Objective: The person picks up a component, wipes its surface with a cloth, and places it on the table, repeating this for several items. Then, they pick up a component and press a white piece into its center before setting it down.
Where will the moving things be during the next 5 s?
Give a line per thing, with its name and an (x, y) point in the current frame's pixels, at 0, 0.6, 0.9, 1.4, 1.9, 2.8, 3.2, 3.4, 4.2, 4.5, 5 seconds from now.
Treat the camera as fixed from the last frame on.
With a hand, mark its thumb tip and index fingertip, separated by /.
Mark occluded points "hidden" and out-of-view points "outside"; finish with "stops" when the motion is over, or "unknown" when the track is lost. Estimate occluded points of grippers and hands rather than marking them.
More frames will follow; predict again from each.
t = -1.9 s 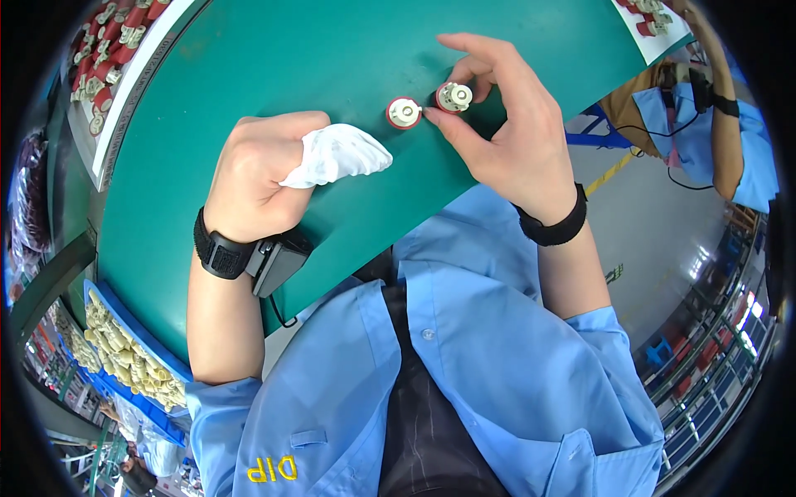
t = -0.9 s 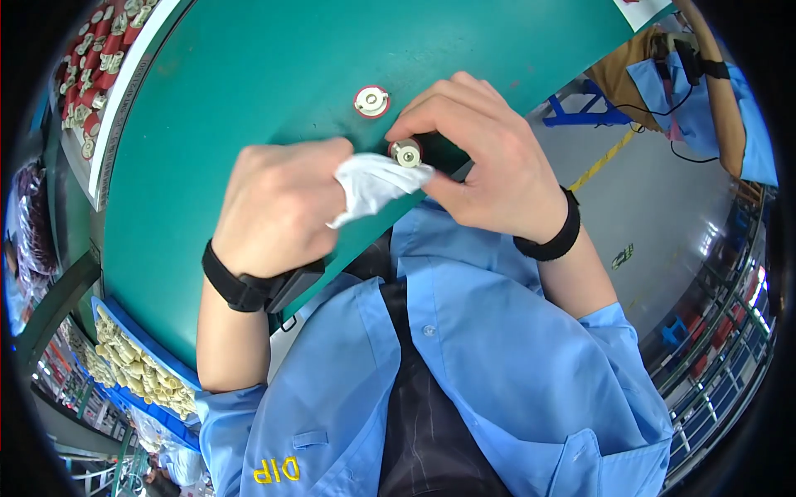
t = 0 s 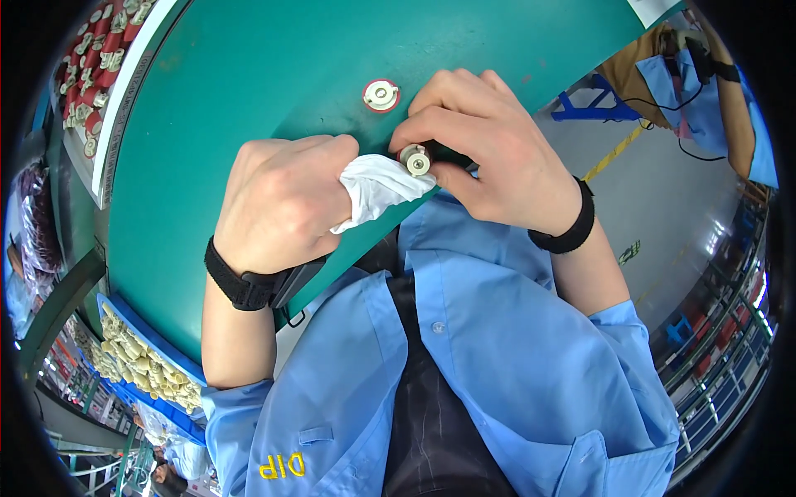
white wiping cloth: (379, 186) (376, 175) (346, 152) (370, 195) (377, 187) (370, 183) (366, 185) (376, 161) (355, 141) (326, 129) (323, 152)
red and white cylindrical component: (415, 160) (418, 156) (422, 156) (434, 70) (423, 99) stops
red and white cylindrical component: (381, 96) (381, 96) (381, 96) (381, 96) (390, 94) (402, 95) (399, 100) (397, 106) (395, 109) (397, 109) (395, 117)
left hand: (338, 198)/(323, 199) (339, 193)/(330, 192) (322, 176)/(328, 172) (337, 202)/(336, 207) (343, 192)/(333, 200) (332, 191)/(328, 197) (334, 196)/(336, 199) (337, 178)/(342, 181) (321, 164)/(329, 164) (301, 153)/(307, 152) (305, 158)/(309, 158)
right hand: (433, 164)/(421, 147) (440, 150)/(410, 146) (435, 161)/(411, 149) (453, 84)/(426, 59) (406, 107)/(394, 71) (408, 110)/(399, 82) (410, 115)/(396, 90) (409, 115)/(392, 96) (409, 120)/(394, 103) (411, 114)/(401, 95) (408, 114)/(395, 102)

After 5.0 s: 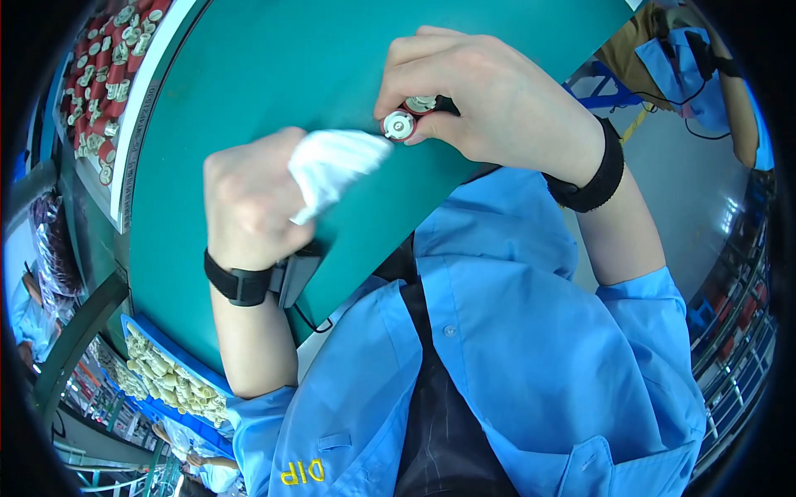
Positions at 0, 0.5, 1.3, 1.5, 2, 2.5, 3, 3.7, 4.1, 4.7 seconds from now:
white wiping cloth: (333, 165) (354, 154) (306, 136) (373, 167) (316, 151) (357, 177) (353, 163) (293, 137) (306, 127) (344, 153)
red and white cylindrical component: (420, 103) (420, 103) (420, 103) (420, 103) (420, 103) (420, 103) (420, 103) (482, 41) outside outside
red and white cylindrical component: (398, 125) (401, 127) (398, 130) (403, 130) (397, 135) (401, 133) (401, 134) (445, 51) outside outside
left hand: (316, 173)/(320, 172) (311, 174)/(328, 165) (309, 173)/(313, 173) (324, 183)/(335, 181) (311, 174)/(321, 166) (316, 182)/(333, 175) (307, 169)/(335, 158) (282, 140)/(307, 130) (292, 137)/(315, 122) (310, 168)/(334, 162)
right hand: (411, 121)/(396, 111) (412, 129)/(394, 115) (417, 133)/(391, 118) (418, 132)/(407, 122) (409, 135)/(400, 121) (413, 140)/(394, 120) (411, 142)/(399, 122) (448, 77)/(441, 42) outside (375, 86)/(347, 65)

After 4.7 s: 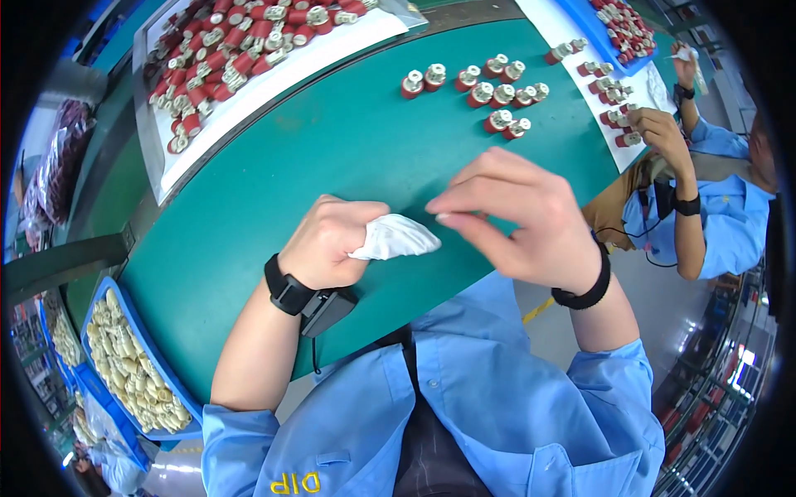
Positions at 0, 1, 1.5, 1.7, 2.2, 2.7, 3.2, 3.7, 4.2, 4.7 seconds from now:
white wiping cloth: (396, 237) (396, 236) (367, 230) (348, 202) (373, 225) (379, 224) (390, 219) stops
red and white cylindrical component: (558, 53) (558, 53) (558, 53) (558, 53) (558, 53) (558, 53) (552, 54) (573, 78) (562, 118) (557, 120)
left hand: (365, 239)/(387, 241) (411, 247)/(409, 223) (402, 237)/(410, 213) (371, 209)/(373, 189) (392, 230)/(400, 222) (392, 231)/(405, 220) (395, 230)/(411, 225) (400, 228)/(415, 225) stops
right hand: (454, 206)/(450, 190) (411, 250)/(397, 238) (398, 252)/(398, 243) (450, 217)/(452, 215) (587, 160)/(582, 165) (585, 140)/(582, 139) (555, 36)/(555, 56) (581, 59)/(566, 76) (577, 95)/(561, 114) (565, 98)/(552, 113)

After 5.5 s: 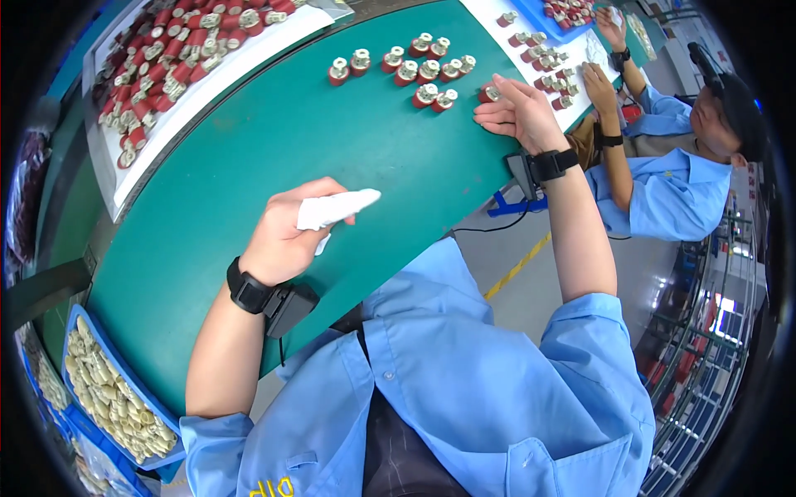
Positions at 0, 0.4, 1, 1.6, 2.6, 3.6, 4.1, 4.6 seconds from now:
white wiping cloth: (335, 209) (347, 236) (358, 234) (324, 223) (365, 254) (337, 222) (327, 231) (307, 198)
red and white cylindrical component: (490, 93) (392, 197) (388, 214) (377, 214) (380, 220) (382, 204) (375, 212) (370, 228)
left hand: (333, 217)/(353, 210) (329, 240)/(351, 233) (336, 238)/(341, 229) (308, 242)/(326, 223) (323, 244)/(343, 228) (312, 231)/(324, 220) (310, 239)/(325, 227) (283, 210)/(319, 192)
right hand: (497, 75)/(487, 85) (392, 177)/(400, 194) (382, 196)/(388, 212) (377, 197)/(386, 211) (378, 202)/(389, 211) (376, 208)/(374, 203) (378, 209)/(388, 213) (375, 229)/(362, 216)

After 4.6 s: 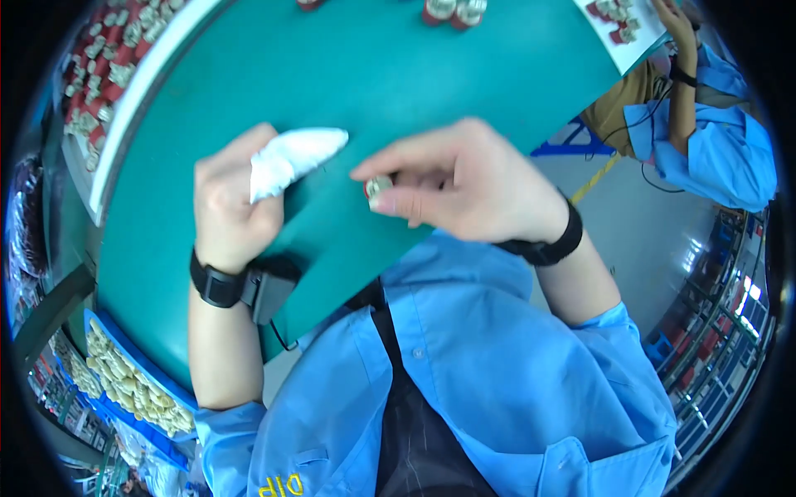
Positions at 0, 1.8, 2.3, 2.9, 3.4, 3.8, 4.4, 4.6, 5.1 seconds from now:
red and white cylindrical component: (378, 189) (492, 5) stops
bunch of red and white components: hidden hidden hidden (618, 20) (618, 20) (604, 10) (603, 4) (603, 9) (620, 33)
left hand: (264, 177)/(308, 148) (280, 175)/(317, 161) (284, 168)/(324, 157) stops
right hand: (382, 192)/(366, 174) outside outside (678, 40)/(675, 22) (580, 28)/(626, 2) (572, 9)/outside (582, 10)/outside (584, 12)/(599, 0) (581, 34)/(592, 15)

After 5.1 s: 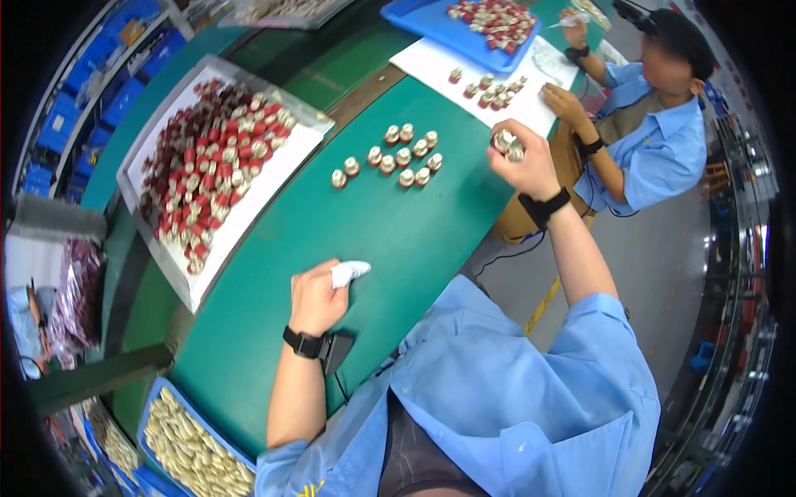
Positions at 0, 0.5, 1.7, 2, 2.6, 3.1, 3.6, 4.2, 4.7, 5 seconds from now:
white wiping cloth: (350, 272) (338, 264) (351, 253) (350, 251) (348, 252) (350, 245) (363, 245) (334, 264) (308, 311) (341, 327)
bunch of red and white components: (506, 144) (387, 239) (393, 236) (391, 231) (398, 232) stops
red and white cylindrical component: hidden hidden (406, 254) (416, 254) (414, 258) (398, 268) (399, 274) (408, 296) (377, 288) (377, 291)
left hand: (342, 277)/(362, 267) (338, 269)/(354, 260) (361, 262)/(353, 258) (364, 258)/(352, 257) (364, 256)/(357, 249) (365, 254)/(362, 244) (369, 257)/(366, 240) (348, 260)/(350, 244) (313, 293)/(307, 278) (360, 330)/(330, 312)
right hand: (492, 152)/(496, 134) (389, 251)/(382, 228) (394, 261)/(374, 222) (401, 264)/(379, 215) (410, 273)/(387, 218) (427, 278)/(424, 255) (408, 285)/(408, 269) (413, 298)/(419, 273) (390, 298)/(394, 249) (391, 296)/(385, 248)

